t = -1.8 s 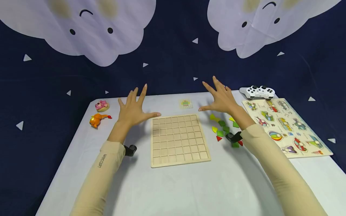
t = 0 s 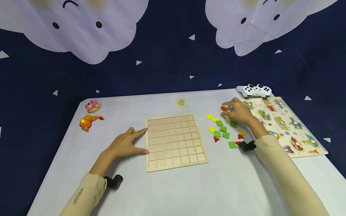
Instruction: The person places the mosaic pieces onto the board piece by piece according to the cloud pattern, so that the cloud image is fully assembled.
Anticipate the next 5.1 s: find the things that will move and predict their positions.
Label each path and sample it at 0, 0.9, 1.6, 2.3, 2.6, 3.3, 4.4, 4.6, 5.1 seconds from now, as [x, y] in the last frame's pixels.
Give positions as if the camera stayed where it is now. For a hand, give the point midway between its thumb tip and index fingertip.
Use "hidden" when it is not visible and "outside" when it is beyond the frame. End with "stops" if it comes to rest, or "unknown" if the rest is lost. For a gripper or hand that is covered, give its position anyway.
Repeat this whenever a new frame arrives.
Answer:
orange square mosaic tile: [224, 109] [222, 109] [200, 110] [176, 122] [172, 124] stops
right hand: [223, 109] [225, 109] [201, 111] [177, 124] [172, 126] [172, 127] [206, 116] [209, 117] [210, 117]

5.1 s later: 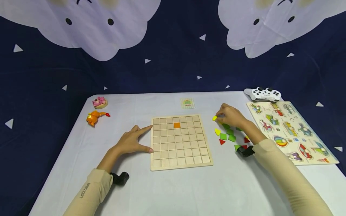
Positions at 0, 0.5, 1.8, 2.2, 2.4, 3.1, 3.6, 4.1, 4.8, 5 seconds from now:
yellow quarter-circle mosaic tile: [215, 118] [212, 117] [180, 122] [171, 125] stops
right hand: [217, 119] [215, 118] [183, 124] [174, 127] [172, 127] [171, 128] [171, 127] [192, 119] [216, 126] [219, 128]

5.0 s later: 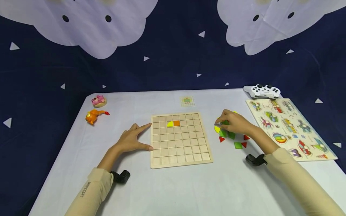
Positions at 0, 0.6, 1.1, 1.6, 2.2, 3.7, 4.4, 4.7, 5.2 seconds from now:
yellow quarter-circle mosaic tile: [217, 129] [215, 129] [213, 127] [202, 125] [181, 127] [163, 131] stops
right hand: [218, 126] [216, 129] [216, 129] [205, 127] [184, 128] [165, 131] [164, 130] [164, 130] [175, 127]

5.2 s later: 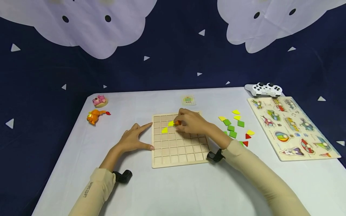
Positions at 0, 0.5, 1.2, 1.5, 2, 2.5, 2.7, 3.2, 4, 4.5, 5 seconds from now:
yellow quarter-circle mosaic tile: [236, 112] [236, 112] [236, 112] [236, 112] [235, 112] [235, 112] [233, 111] [219, 113] [196, 123] [186, 127] [178, 130]
right hand: [176, 126] [198, 120] [231, 110] [235, 112] [238, 113] [238, 114] [236, 113] [222, 115] [199, 125] [189, 129] [182, 133]

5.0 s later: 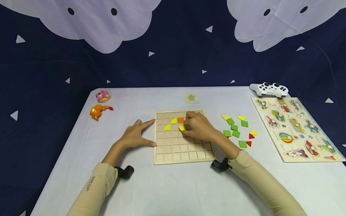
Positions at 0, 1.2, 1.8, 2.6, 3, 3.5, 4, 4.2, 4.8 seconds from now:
yellow quarter-circle mosaic tile: [182, 128] [168, 132] stops
yellow quarter-circle mosaic tile: [225, 117] [225, 117] [225, 117] [225, 117] [225, 117] [225, 117] [225, 117] [225, 116] [217, 114]
right hand: [186, 131] [171, 135] [169, 135] [185, 125] [205, 120] [224, 116] [228, 118] [227, 117] [218, 115]

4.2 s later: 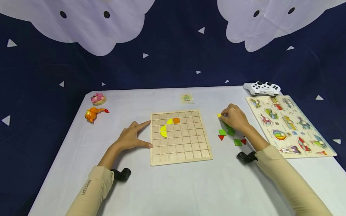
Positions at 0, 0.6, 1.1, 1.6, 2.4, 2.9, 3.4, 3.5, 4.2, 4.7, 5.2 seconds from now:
yellow quarter-circle mosaic tile: [220, 115] [212, 113] [195, 116] [186, 119] [182, 119] stops
right hand: [222, 117] [213, 115] [196, 119] [187, 121] [184, 122] [183, 123] [193, 118] [200, 116] [238, 115] [238, 118] [237, 118]

